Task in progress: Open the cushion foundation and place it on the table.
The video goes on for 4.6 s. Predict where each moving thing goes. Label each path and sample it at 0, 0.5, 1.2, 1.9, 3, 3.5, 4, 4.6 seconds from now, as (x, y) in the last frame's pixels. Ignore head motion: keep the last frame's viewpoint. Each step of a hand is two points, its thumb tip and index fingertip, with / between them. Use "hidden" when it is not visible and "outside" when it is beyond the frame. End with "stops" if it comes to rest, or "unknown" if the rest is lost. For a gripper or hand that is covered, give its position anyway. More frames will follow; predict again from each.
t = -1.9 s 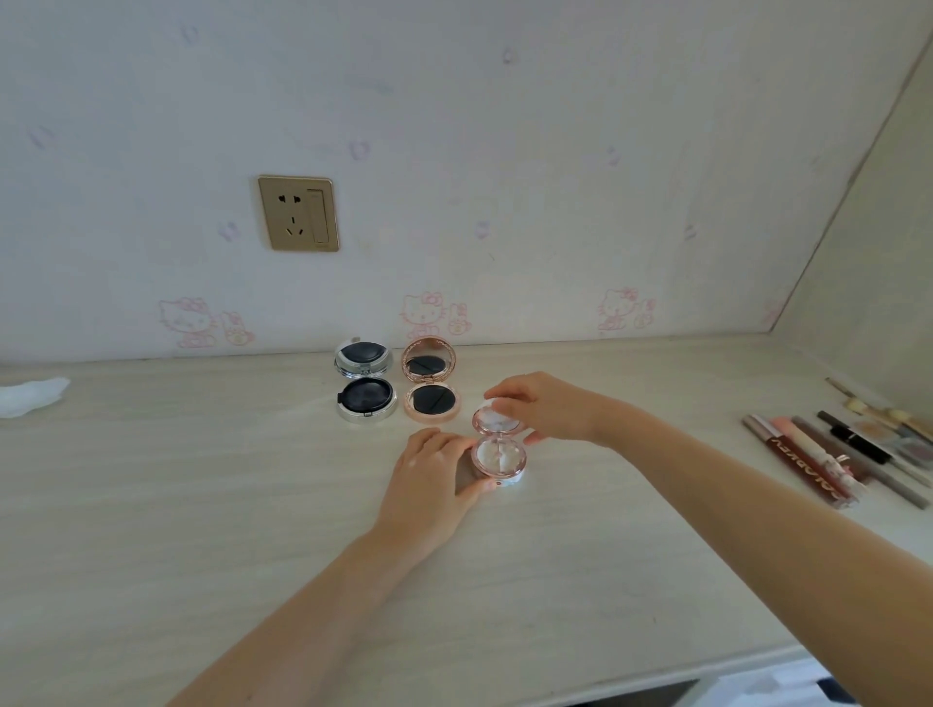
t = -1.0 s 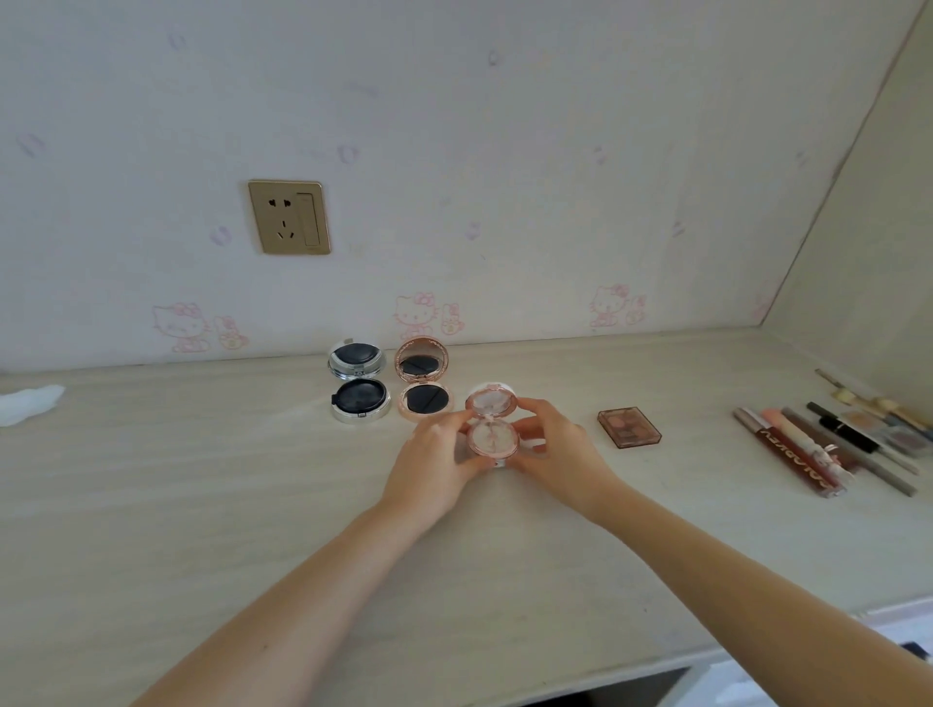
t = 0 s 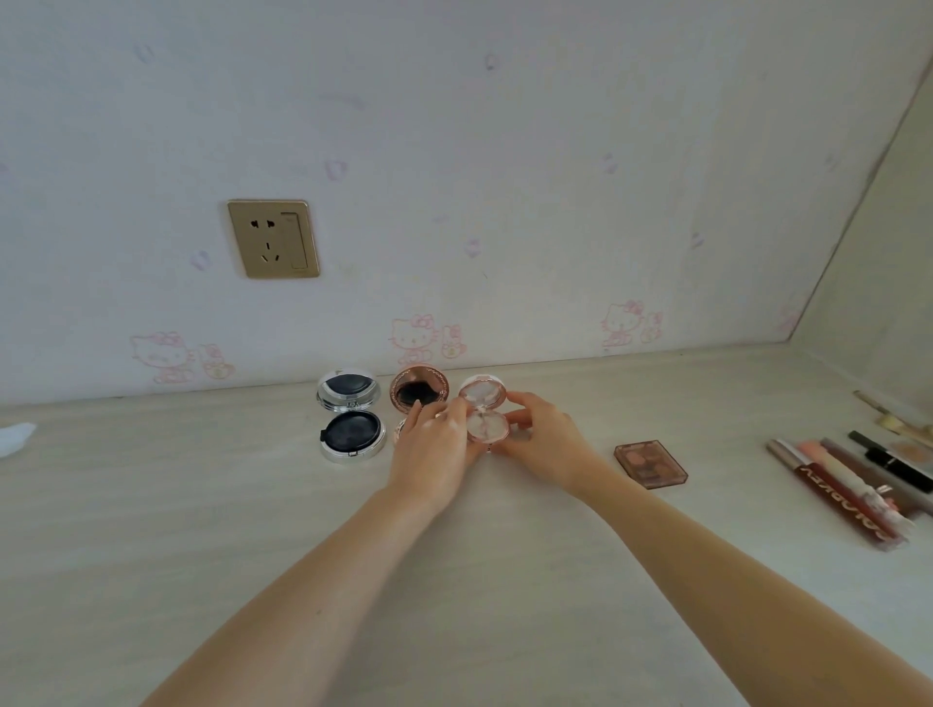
brown four-pan eyeshadow palette: (650, 464) (650, 464) (650, 464) (651, 464) (582, 444) (432, 469) (385, 495) (383, 507)
left hand: (486, 434)/(464, 406) (489, 430)/(465, 407) (481, 440)/(470, 422) (657, 495)/(629, 441) (576, 467)/(555, 410) (396, 474)/(405, 453) (356, 492)/(389, 487) (358, 508)/(391, 492)
right hand: (486, 439)/(501, 392) (488, 435)/(502, 391) (547, 442)/(546, 404) (681, 494)/(651, 426) (597, 459)/(580, 415) (441, 492)/(432, 446) (383, 528)/(384, 476) (374, 551)/(361, 490)

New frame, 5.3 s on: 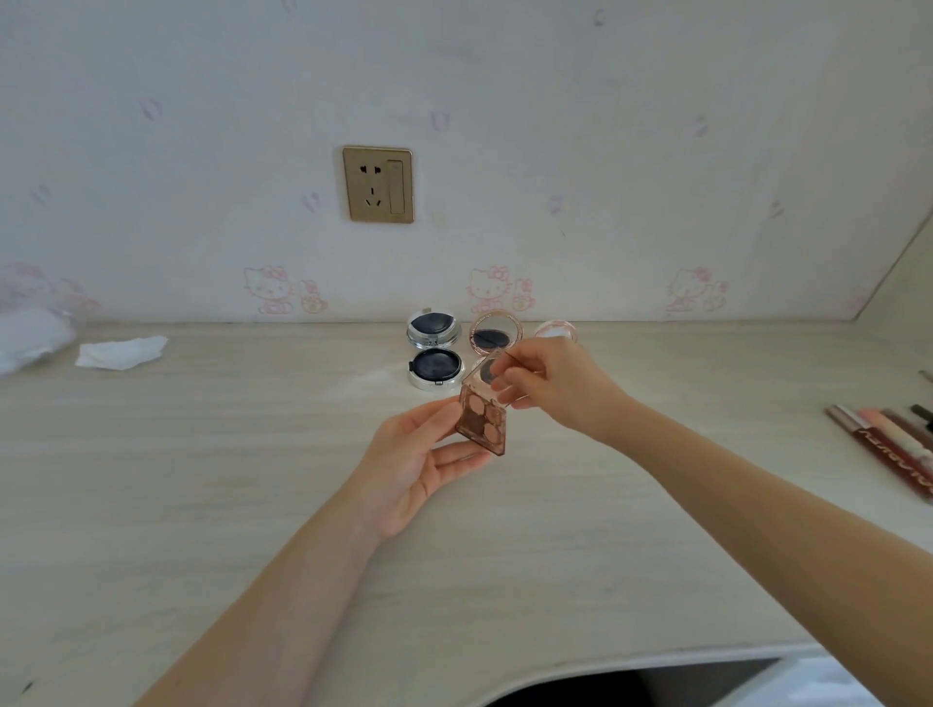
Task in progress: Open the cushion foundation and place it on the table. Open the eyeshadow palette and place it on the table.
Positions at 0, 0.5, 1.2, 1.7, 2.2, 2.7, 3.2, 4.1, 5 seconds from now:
brown four-pan eyeshadow palette: (483, 418) (452, 422) (444, 437) (445, 427) (443, 416) (439, 419) (438, 417) (425, 412) (425, 412)
left hand: (459, 409)/(479, 408) (450, 443)/(441, 400) (433, 456)/(428, 414) (431, 438)/(424, 416) (434, 429)/(431, 403) (426, 435)/(424, 409) (427, 435)/(417, 399) (640, 435)/(643, 412) (912, 411)/(905, 412)
right hand: (517, 373)/(498, 380) (483, 371)/(460, 373) (459, 383)/(438, 388) (461, 383)/(463, 373) (468, 372)/(462, 371) (463, 376)/(458, 373) (473, 369)/(469, 370) (736, 441)/(723, 412) outside

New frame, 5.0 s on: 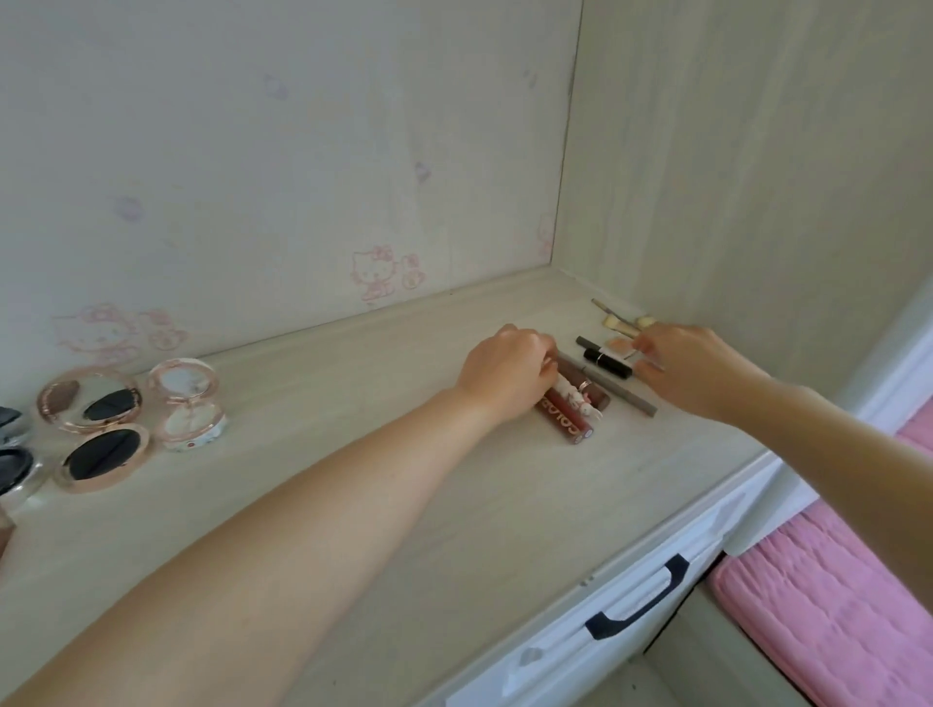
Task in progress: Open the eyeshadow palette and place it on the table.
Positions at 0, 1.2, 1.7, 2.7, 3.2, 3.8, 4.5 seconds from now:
mauve single eyeshadow in clear case: hidden hidden (665, 355) (585, 306) (177, 472) outside outside
left hand: (548, 355)/(551, 355) (632, 342)/(618, 334) (651, 351)/(649, 344) (559, 312)/(566, 308) (259, 423)/(309, 395) outside/(55, 568) outside/(55, 598)
right hand: (644, 356)/(637, 348) (638, 350)/(650, 338) (654, 363)/(664, 364) (564, 334)/(572, 284) (278, 456)/(285, 385) outside outside

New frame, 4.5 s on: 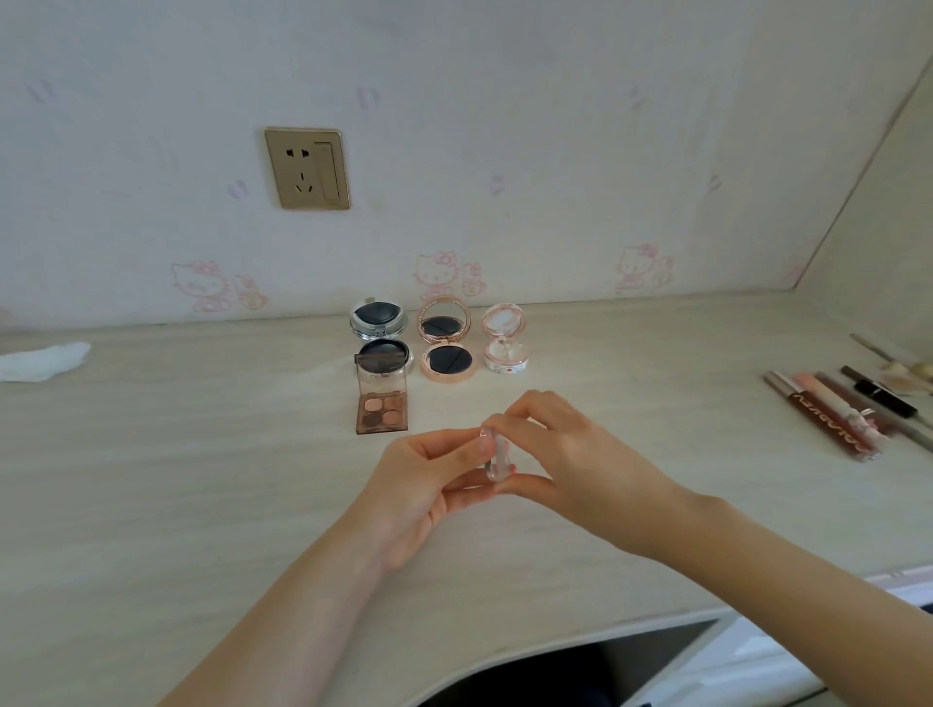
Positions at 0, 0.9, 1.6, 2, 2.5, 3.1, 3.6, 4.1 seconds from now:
mauve single eyeshadow in clear case: (497, 455) (490, 450) (490, 451) (477, 435) (487, 436) (471, 444) (470, 439) (453, 407)
left hand: (494, 441)/(505, 440) (480, 428)/(491, 429) (479, 431)/(498, 425) (475, 430)/(458, 404) (475, 444)/(469, 424) (453, 472)/(452, 464) (453, 465)/(452, 467) (437, 425)/(435, 429)
right hand: (493, 480)/(482, 429) (485, 478)/(474, 420) (477, 488)/(483, 431) (491, 425)/(505, 403) (511, 405)/(503, 397) (468, 407)/(457, 405) (488, 402)/(481, 403) (468, 375)/(463, 372)

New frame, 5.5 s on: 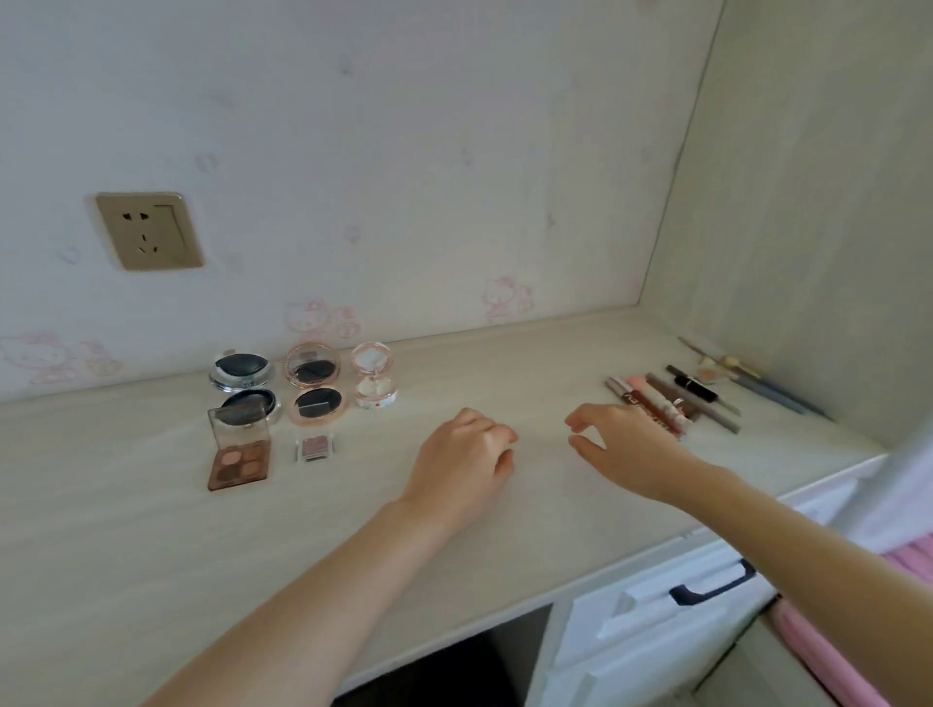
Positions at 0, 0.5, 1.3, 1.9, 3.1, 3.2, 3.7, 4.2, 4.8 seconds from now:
orange single eyeshadow in clear case: (707, 375) (707, 375) (716, 379) (713, 364) (553, 382) (531, 391) (432, 436) (382, 463) (388, 468)
left hand: (508, 443)/(516, 429) (656, 407)/(663, 405) (718, 373)/(683, 360) (726, 373)/(703, 365) (551, 368)/(565, 373) (529, 375)/(542, 382) (419, 419)/(439, 423) (360, 451)/(389, 451) (365, 486)/(366, 464)
right hand: (570, 434)/(565, 420) (735, 401)/(724, 389) (717, 384)/(698, 355) (714, 376)/(710, 356) (554, 397)/(554, 367) (532, 407)/(530, 374) (445, 429)/(427, 415) (407, 417)/(393, 424) (396, 416)/(381, 426)

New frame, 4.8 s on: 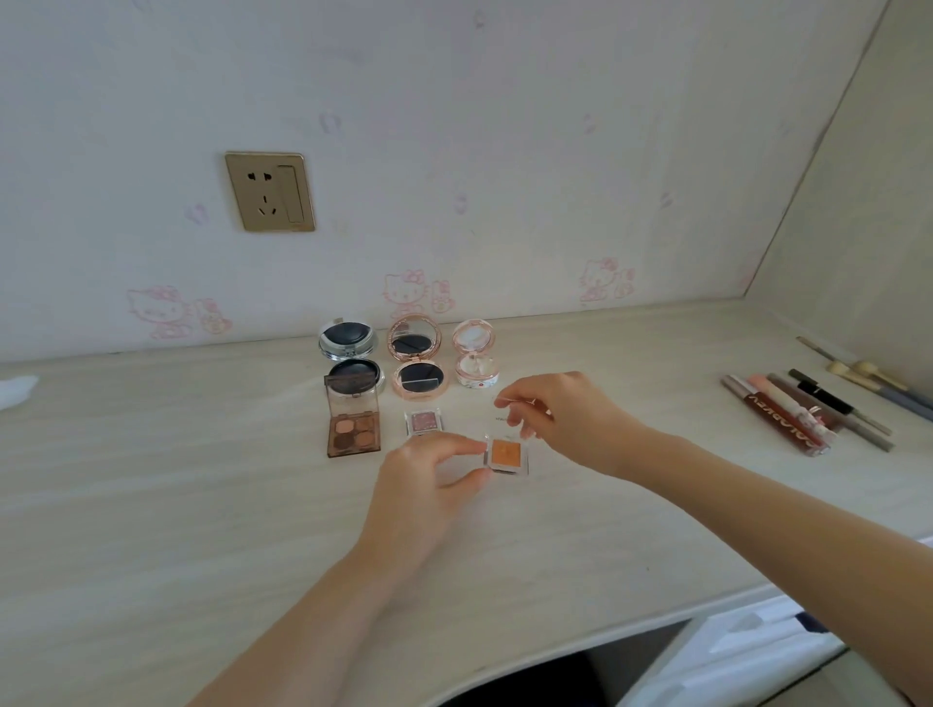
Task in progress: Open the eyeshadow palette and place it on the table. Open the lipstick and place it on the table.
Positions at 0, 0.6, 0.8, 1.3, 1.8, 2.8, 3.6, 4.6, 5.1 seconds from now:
orange single eyeshadow in clear case: (506, 453) (501, 471) (505, 470) (500, 429) (491, 419) (484, 420) stops
brown lipstick tube with gold band: (808, 404) (808, 404) (808, 404) (808, 404) (808, 404) (808, 404) (808, 404) (807, 404) (817, 376)
left hand: (488, 471)/(490, 448) (488, 485)/(489, 471) (489, 487)/(493, 480) (482, 438)/(483, 438) (478, 429)/(474, 427) (584, 430)/(585, 426) (759, 406)/(754, 412) (796, 382)/(778, 379) (789, 353)/(788, 358)
right hand: (517, 400)/(499, 409) (503, 426)/(493, 416) (511, 433)/(511, 424) (510, 398)/(504, 391) (500, 387)/(494, 380) (655, 415)/(640, 408) (843, 432)/(822, 432) (832, 414)/(829, 419) (848, 388)/(840, 385)

